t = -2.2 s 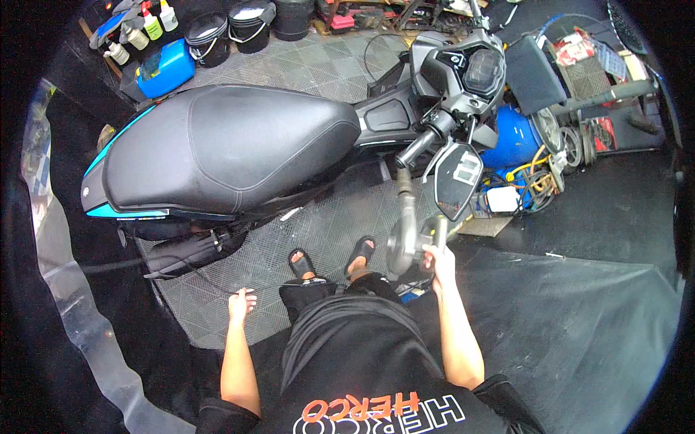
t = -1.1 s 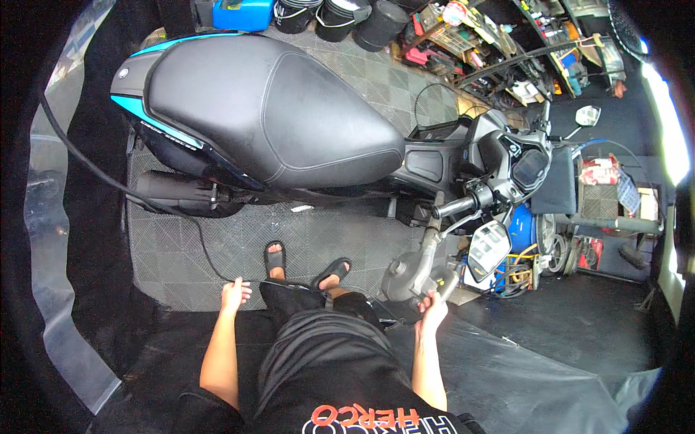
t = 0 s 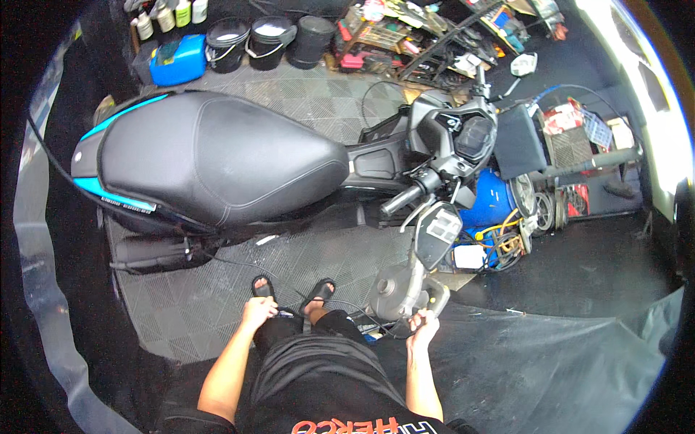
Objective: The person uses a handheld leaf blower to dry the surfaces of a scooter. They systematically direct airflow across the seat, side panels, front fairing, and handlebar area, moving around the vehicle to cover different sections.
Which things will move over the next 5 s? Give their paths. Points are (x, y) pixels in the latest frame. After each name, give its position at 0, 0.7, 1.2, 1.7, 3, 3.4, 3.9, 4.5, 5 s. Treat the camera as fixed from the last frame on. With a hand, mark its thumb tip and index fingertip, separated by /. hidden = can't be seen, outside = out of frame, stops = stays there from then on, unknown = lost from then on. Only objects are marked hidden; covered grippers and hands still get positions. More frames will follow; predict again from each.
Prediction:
gray handheld leaf blower: (404, 292) (346, 287) (317, 234) (332, 182) (387, 108) (384, 108) (313, 193) (342, 304) (416, 342)
black power cord: (233, 286) (87, 239) (158, 231) (286, 218) (312, 132) (320, 142) hidden hidden (356, 318)
left hand: (272, 295)/(277, 306) (317, 264)/(319, 275) (309, 192)/(301, 201) (320, 170)/(327, 178) (366, 95)/(380, 104) (358, 92)/(373, 100) (317, 122)/(332, 151) (353, 213)/(351, 235) (353, 198)/(352, 196)
right hand: (424, 310)/(424, 313) (369, 313)/(369, 315) (315, 280)/(315, 280) (335, 193)/(329, 201) (412, 113)/(410, 121) (410, 123)/(408, 132) (348, 208)/(342, 215) (369, 333)/(369, 331) (429, 359)/(432, 355)

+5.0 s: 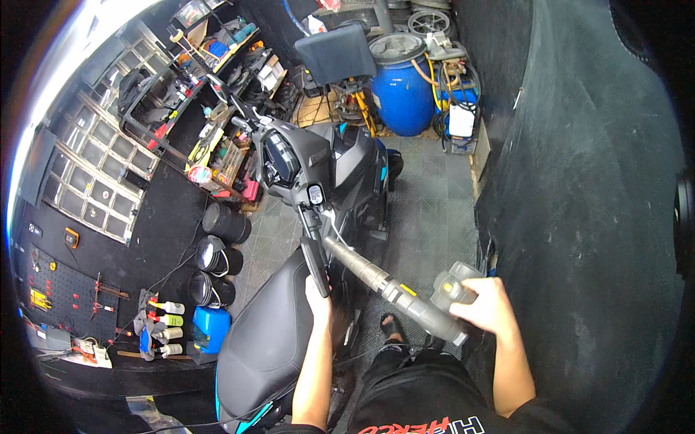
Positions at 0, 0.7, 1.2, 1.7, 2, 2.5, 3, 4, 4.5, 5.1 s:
gray handheld leaf blower: (426, 309) (457, 228) (459, 174) (449, 156) (438, 147) (414, 129) (393, 120) (390, 120) (395, 125) (406, 120)
black power cord: (339, 363) (377, 291) (424, 259) (427, 212) (416, 201) (413, 173) (397, 146) (388, 152) (400, 153) (397, 151)
left hand: (319, 276)/(321, 273) (307, 229)/(309, 235) (312, 252)/(309, 262) (318, 218)/(336, 239) (317, 188)/(336, 205) (315, 188)/(334, 201) (395, 215)/(408, 222) (448, 200)/(453, 205) stops
right hand: (454, 303)/(462, 290) (482, 200)/(491, 204) (455, 155)/(469, 161) (444, 144)/(454, 148) (432, 135)/(439, 136) (406, 118)/(413, 119) (386, 114)/(391, 115) (382, 111)/(389, 113) (390, 118)/(394, 119) (399, 114)/(402, 115)

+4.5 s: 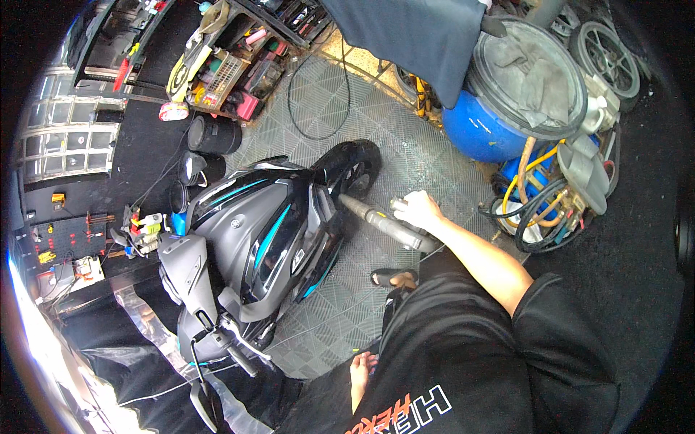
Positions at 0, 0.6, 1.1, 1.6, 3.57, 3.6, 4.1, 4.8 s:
gray handheld leaf blower: (395, 229) (411, 241) (412, 249) (372, 250) (249, 390) (248, 393) (270, 396) (262, 389)
black power cord: (331, 323) (318, 335) (315, 345) (303, 360) (249, 395) (248, 397) (259, 399) (247, 397)
left hand: (363, 353)/(369, 352) (365, 353)/(371, 351) (365, 333)/(371, 334) (369, 339)/(376, 340) (274, 298)/(254, 290) (278, 297)/(258, 288) (299, 302)/(284, 287) (269, 301)/(250, 299)
right hand: (397, 213)/(409, 207) (412, 223)/(422, 216) (413, 224)/(431, 206) (371, 225)/(400, 203) (219, 402)/(212, 382) (220, 406)/(216, 388) (247, 408)/(237, 386) (260, 396)/(243, 368)

